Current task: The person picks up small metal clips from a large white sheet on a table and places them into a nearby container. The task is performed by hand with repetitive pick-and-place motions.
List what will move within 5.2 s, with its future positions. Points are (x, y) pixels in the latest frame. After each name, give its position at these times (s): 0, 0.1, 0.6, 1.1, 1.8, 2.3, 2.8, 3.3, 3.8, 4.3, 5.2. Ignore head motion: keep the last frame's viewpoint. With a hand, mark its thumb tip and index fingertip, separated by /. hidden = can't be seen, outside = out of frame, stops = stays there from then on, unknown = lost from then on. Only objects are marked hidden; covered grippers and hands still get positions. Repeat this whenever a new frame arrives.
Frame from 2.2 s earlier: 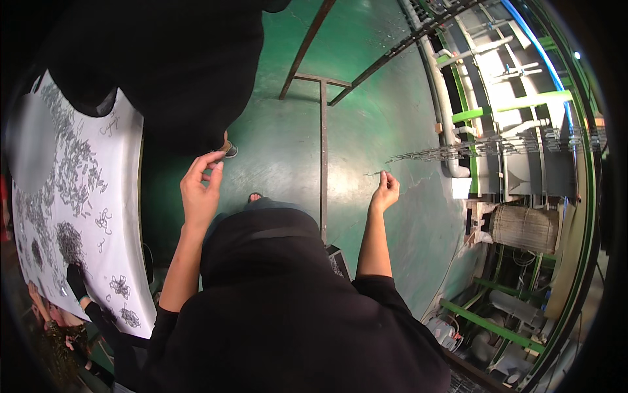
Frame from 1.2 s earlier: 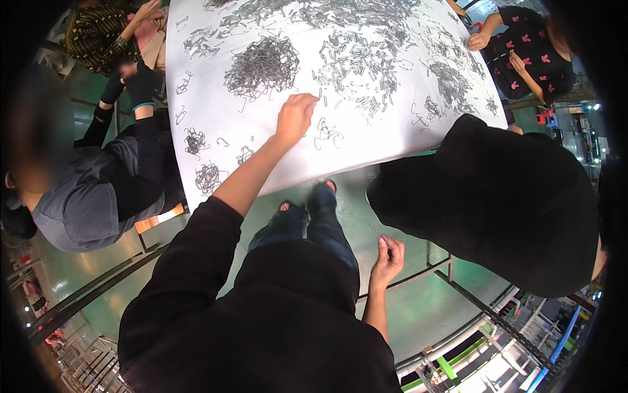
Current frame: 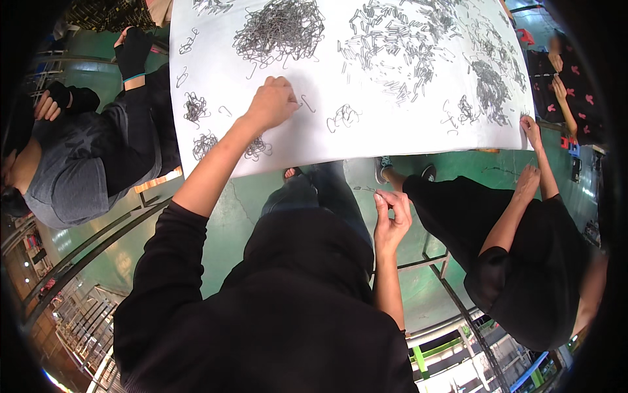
chain of linked metal clips and hooks: (366, 189) (366, 188) hidden hidden (326, 193) (304, 194) (298, 192) (334, 193) (387, 191) (432, 196) (392, 197)
small flat metal clip: hidden hidden hidden hidden (326, 180) (303, 189) hidden hidden hidden hidden hidden
thin wire hook: (307, 103) (307, 103) (307, 103) (307, 103) (307, 103) (308, 102) (308, 101) (344, 197) (395, 193) hidden hidden
left hand: (296, 109)/(291, 103) (294, 109)/(287, 106) (352, 91)/(347, 81) (341, 76)/(345, 70) (323, 178)/(327, 172) (296, 194)/(301, 185) (291, 197)/(296, 188) (323, 195)/(332, 186) (372, 190)/(389, 173) (390, 58)/(399, 45) (354, 99)/(354, 95)
right hand: (377, 195)/(379, 193) (375, 196)/(378, 194) (373, 196)/(375, 193) (371, 188)/(374, 185) (323, 200)/(328, 202) (307, 197)/(310, 194) (309, 101)/(315, 99) (347, 201)/(348, 193) (389, 196)/(396, 197) (447, 214)/(452, 217) (398, 207)/(406, 206)

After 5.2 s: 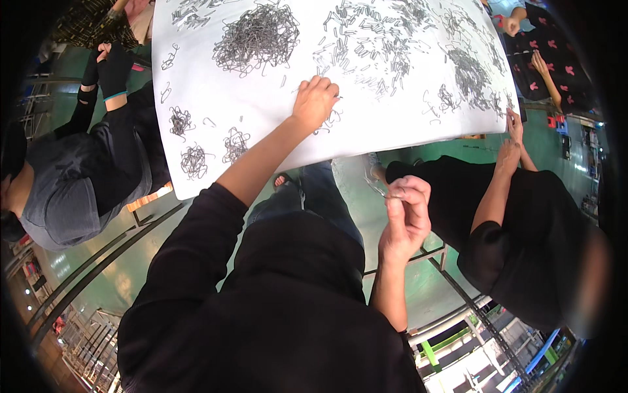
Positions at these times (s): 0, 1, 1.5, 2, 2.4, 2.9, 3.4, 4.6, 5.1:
chain of linked metal clips and hooks: (378, 189) (315, 197) (313, 203) (320, 195) (317, 194) (323, 198) (322, 204) (342, 202) (350, 189)
bunch of wire hooks: hidden hidden hidden hidden (272, 66) (275, 101) (263, 111) stops
thin wire hook: hidden hidden hidden hidden hidden hidden (311, 74) (350, 199) (366, 197)
left hand: (334, 100)/(334, 95) (307, 203)/(313, 195) (307, 210)/(310, 201) (315, 202)/(315, 192) (313, 201)/(313, 191) (317, 206)/(319, 195) (317, 211)/(318, 201) (332, 204)/(340, 198) (337, 181)/(346, 170)
right hand: (385, 198)/(393, 196) (310, 206)/(314, 204) (303, 117)/(303, 101) (289, 94)/(285, 82) (276, 81)/(274, 65) (277, 119)/(273, 102) (311, 73)/(310, 71) (348, 207)/(351, 205) (358, 196)/(365, 195)

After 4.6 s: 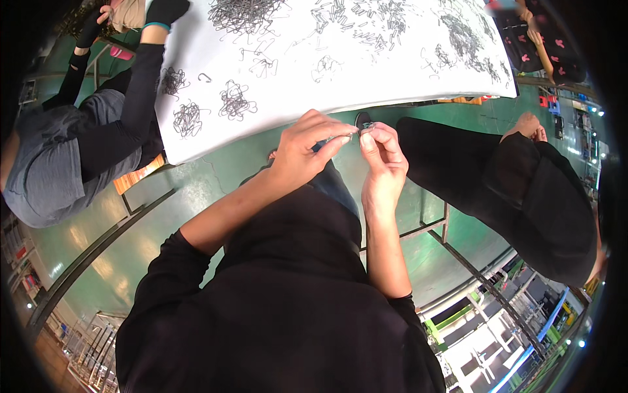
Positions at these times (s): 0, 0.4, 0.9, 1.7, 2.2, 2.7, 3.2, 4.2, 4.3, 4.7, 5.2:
chain of linked metal clips and hooks: (353, 135) (360, 122) (359, 124) (329, 119) (319, 119) (325, 120) (336, 113) (325, 111) (323, 110) (315, 111) (310, 115)
thin wire hook: (362, 130) (378, 129) hidden hidden hidden hidden hidden hidden hidden hidden hidden
thin wire hook: hidden hidden hidden hidden (303, 62) (332, 113) hidden hidden hidden hidden hidden
left hand: (342, 139)/(351, 130) (345, 118)/(354, 106) (319, 51)/(320, 44) (322, 122)/(325, 115) (314, 123)/(316, 115) (318, 123)/(318, 114) (318, 89)/(319, 81) (322, 101)/(321, 97) (319, 106)/(319, 104) (308, 116)/(308, 108) (307, 122)/(304, 114)
right hand: (360, 138)/(363, 136) (369, 129)/(377, 127) (361, 127)/(366, 123) (332, 123)/(335, 114) (305, 59)/(309, 56) (334, 116)/(336, 112) (346, 116)/(352, 112) (324, 117)/(327, 114) (321, 118)/(325, 114) (316, 80)/(316, 78) (287, 46)/(294, 48)

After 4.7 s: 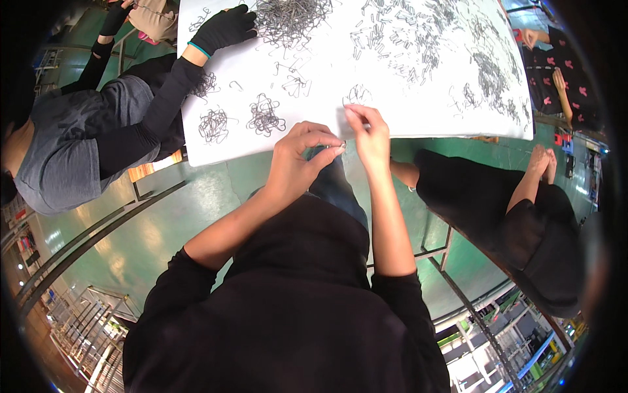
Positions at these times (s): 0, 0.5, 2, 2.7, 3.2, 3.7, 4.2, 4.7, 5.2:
chain of linked metal clips and hooks: (343, 146) (338, 150) (373, 150) (358, 151) (349, 146) (346, 151) (354, 150) (364, 152) (353, 156)
small flat metal clip: hidden hidden (341, 60) (361, 137) hidden hidden hidden hidden hidden
thin wire hook: hidden hidden hidden hidden hidden (337, 50) (362, 150) hidden hidden
left hand: (336, 151)/(338, 143) (334, 157)/(333, 148) (342, 61)/(338, 54) (358, 143)/(358, 139) (343, 153)/(342, 144) (341, 156)/(342, 147) (345, 154)/(346, 145) (338, 105)/(340, 97) (325, 83)/(326, 78)
right hand: (347, 112)/(347, 108) (321, 68)/(327, 70) (378, 154)/(384, 153) (355, 155)/(360, 155) (351, 74)/(351, 70) (337, 48)/(339, 50) (365, 152)/(365, 152) (372, 153)/(377, 151) (356, 157)/(359, 155)

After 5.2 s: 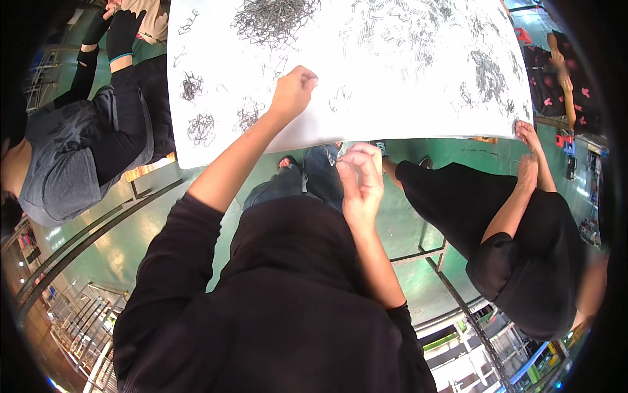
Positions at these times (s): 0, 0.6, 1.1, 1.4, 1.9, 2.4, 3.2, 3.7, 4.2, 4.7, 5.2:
chain of linked metal clips and hooks: (336, 160) (324, 152) (320, 160) (320, 158) (328, 156) (337, 157) (328, 159) (312, 157) (307, 149) (308, 159) (321, 164)
thin wire hook: hidden hidden hidden (298, 70) (339, 147) hidden hidden hidden hidden hidden hidden
small flat metal clip: hidden hidden hidden hidden hidden hidden (337, 119) (318, 144) (304, 144) hidden hidden
thin wire hook: hidden hidden hidden hidden hidden hidden hidden hidden hidden (296, 85) (332, 160)
left hand: (313, 84)/(314, 78) (316, 153)/(320, 143) (312, 166)/(315, 158) (313, 165)/(315, 157) (318, 162)/(324, 151) (330, 136)/(334, 123) (331, 127)/(332, 122) (309, 145)/(312, 144) (294, 150)/(301, 143) (301, 165)/(306, 158) (314, 168)/(318, 161)
right hand: (338, 161)/(341, 159) (322, 159)/(324, 156) (297, 73)/(296, 70) (300, 67)/(303, 65) (343, 146)/(339, 145) (346, 163)/(349, 161) (338, 158)/(339, 153) (314, 158)/(321, 151) (306, 157)/(311, 148) (305, 91)/(304, 88) (336, 161)/(334, 158)

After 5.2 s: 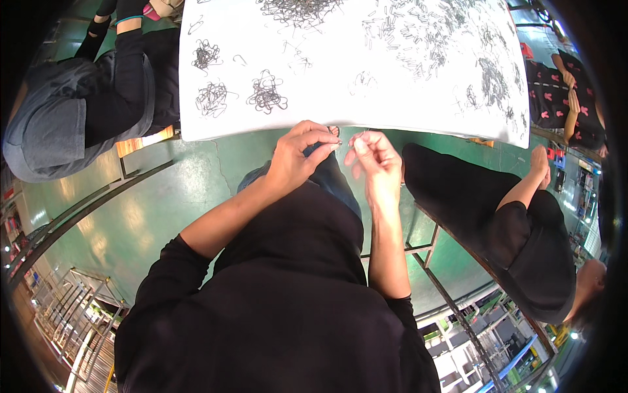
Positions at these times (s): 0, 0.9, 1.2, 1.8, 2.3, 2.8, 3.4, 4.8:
chain of linked metal clips and hooks: (339, 143) (365, 141) (363, 145) (348, 151) (349, 145) (348, 150) (348, 146) (380, 142)
thin wire hook: hidden hidden hidden hidden hidden (299, 40) (361, 105) hidden
left hand: (331, 146)/(337, 140) (353, 143)/(361, 135) (342, 66)/(355, 59) (347, 102)/(347, 100) (345, 141)/(348, 135) (348, 156)/(347, 149) (348, 151)/(349, 141) (361, 48)/(355, 43)
right hand: (357, 140)/(355, 138) (369, 142)/(372, 142) (365, 149)/(370, 148) (353, 153)/(358, 152) (343, 152)/(347, 150) (308, 43)/(305, 41) (367, 103)/(364, 105) (378, 148)/(385, 148)

